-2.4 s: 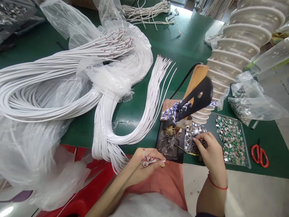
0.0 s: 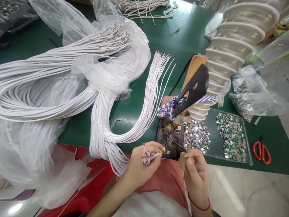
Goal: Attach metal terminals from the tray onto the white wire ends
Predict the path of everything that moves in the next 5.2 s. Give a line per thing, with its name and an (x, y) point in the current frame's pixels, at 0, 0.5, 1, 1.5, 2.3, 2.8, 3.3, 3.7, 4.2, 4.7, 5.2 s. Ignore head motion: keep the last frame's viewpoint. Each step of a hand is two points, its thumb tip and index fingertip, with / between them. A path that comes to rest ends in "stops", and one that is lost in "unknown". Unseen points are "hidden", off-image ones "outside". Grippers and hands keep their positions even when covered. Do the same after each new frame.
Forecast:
bundle of white wires with red tips: (148, 158) (149, 157) (148, 160) (150, 156) (148, 156) (149, 156) (149, 154) (148, 155) (148, 158) (148, 170) (141, 169)
small metal terminal: (168, 153) (166, 153) (166, 153) (168, 152) (164, 153) (166, 152) (166, 151) (165, 153) (164, 157) (166, 167) (178, 166)
left hand: (159, 152)/(162, 159) (160, 151)/(162, 158) (160, 152)/(163, 160) (160, 151)/(163, 158) (158, 151)/(160, 159) (160, 150)/(162, 159) (160, 151)/(162, 156) (159, 152)/(161, 158) (159, 157)/(160, 163) (160, 168)/(161, 177) (159, 161)/(164, 169)
right hand: (187, 157)/(184, 160) (170, 154)/(172, 161) (169, 153)/(172, 160) (175, 155)/(175, 160) (169, 155)/(168, 160) (169, 154)/(168, 159) (169, 153)/(168, 160) (167, 154)/(167, 160) (168, 159)/(169, 165) (169, 163)/(166, 167) (181, 163)/(177, 164)

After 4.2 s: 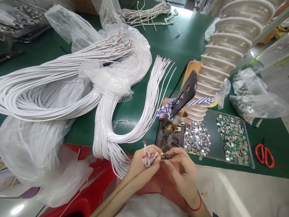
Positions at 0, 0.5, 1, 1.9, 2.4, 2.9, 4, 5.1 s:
bundle of white wires with red tips: (148, 159) (149, 170) (141, 168) (154, 178) (155, 180) (156, 180) (129, 168) (146, 183)
small metal terminal: (164, 157) (166, 167) (178, 166) hidden hidden hidden hidden hidden
left hand: (159, 158)/(160, 163) (160, 169)/(161, 177) (159, 161)/(163, 170) (172, 187)/(168, 181) (164, 193)/(167, 187) (174, 192)/(165, 194) (140, 157)/(141, 167) (165, 190)/(159, 200)
right hand: (168, 159)/(168, 165) (169, 164)/(166, 167) (181, 164)/(177, 165) (160, 175)/(155, 179) (160, 179)/(161, 189) (163, 182)/(164, 189) (150, 179)/(147, 183) (168, 180)/(167, 180)

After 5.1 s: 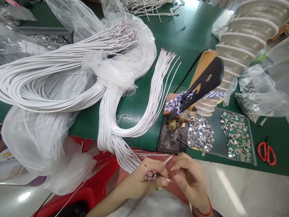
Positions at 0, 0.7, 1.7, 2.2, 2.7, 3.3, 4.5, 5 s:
bundle of white wires with red tips: (150, 175) (148, 168) (149, 152) (151, 152) stops
small metal terminal: hidden hidden (195, 134) (170, 153) (169, 151) (171, 148) stops
left hand: (171, 182)/(163, 191) (166, 166)/(167, 173) (166, 153)/(169, 156) (165, 153)/(168, 158) (164, 150)/(166, 156) (164, 147)/(166, 154) stops
right hand: (173, 173)/(171, 173) (171, 167)/(170, 175) (195, 136)/(193, 135) (172, 152)/(171, 155) (171, 150)/(169, 153) (182, 151)/(177, 151) (178, 149)/(178, 156) (173, 148)/(173, 153)

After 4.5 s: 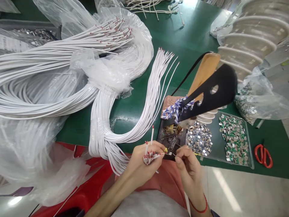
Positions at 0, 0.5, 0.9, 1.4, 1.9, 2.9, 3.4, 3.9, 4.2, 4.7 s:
right hand: (176, 155)/(176, 163) (171, 155)/(171, 160) (175, 156)/(174, 162) (177, 162)/(172, 166) (176, 155)/(177, 163) (171, 156)/(172, 163) (176, 159)/(178, 165) (172, 160)/(172, 166) (170, 159)/(170, 165) (171, 156)/(173, 164)

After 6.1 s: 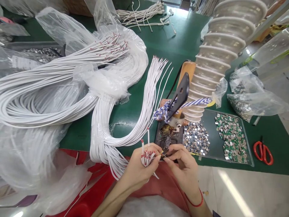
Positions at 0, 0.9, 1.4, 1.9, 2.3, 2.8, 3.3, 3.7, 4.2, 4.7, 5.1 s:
bundle of white wires with red tips: (147, 157) (146, 155) (148, 166) (150, 177) (151, 179) (147, 168) (148, 156) (146, 154) (145, 157) (146, 169) (148, 181)
small metal terminal: (163, 156) (163, 156) (166, 162) (168, 176) (167, 176) (165, 163) (164, 156) (164, 154) (163, 156) (165, 164) (165, 178)
left hand: (159, 155)/(159, 162) (160, 155)/(159, 161) (160, 163)/(160, 171) (165, 174)/(165, 183) (164, 176)/(165, 186) (159, 165)/(160, 174) (160, 154)/(159, 161) (160, 152)/(159, 160) (158, 155)/(159, 163) (158, 166)/(158, 176) (162, 179)/(162, 189)
right hand: (166, 156)/(168, 164) (166, 156)/(167, 163) (171, 162)/(173, 169) (170, 171)/(169, 173) (169, 172)/(169, 176) (174, 162)/(171, 167) (169, 157)/(167, 162) (168, 156)/(166, 161) (167, 158)/(165, 162) (171, 164)/(169, 169) (168, 173)/(165, 173)

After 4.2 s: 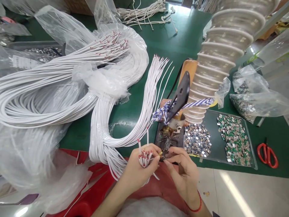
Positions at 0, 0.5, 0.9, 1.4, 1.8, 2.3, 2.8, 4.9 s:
bundle of white wires with red tips: (145, 158) (146, 171) (148, 183) (140, 177) (159, 196) (154, 190) (157, 177) hidden
small metal terminal: (163, 158) (165, 166) (165, 181) (183, 196) hidden hidden hidden hidden
left hand: (159, 156)/(159, 165) (158, 168)/(157, 178) (162, 181)/(162, 192) (156, 169)/(161, 174) (171, 201)/(173, 207) (171, 197)/(166, 205) (173, 179)/(169, 183) unknown
right hand: (167, 160)/(165, 164) (171, 166)/(169, 171) (168, 175)/(165, 176) (183, 191)/(181, 193) (174, 175)/(169, 170) (178, 178)/(176, 182) (175, 185)/(171, 193) (180, 177)/(182, 186)

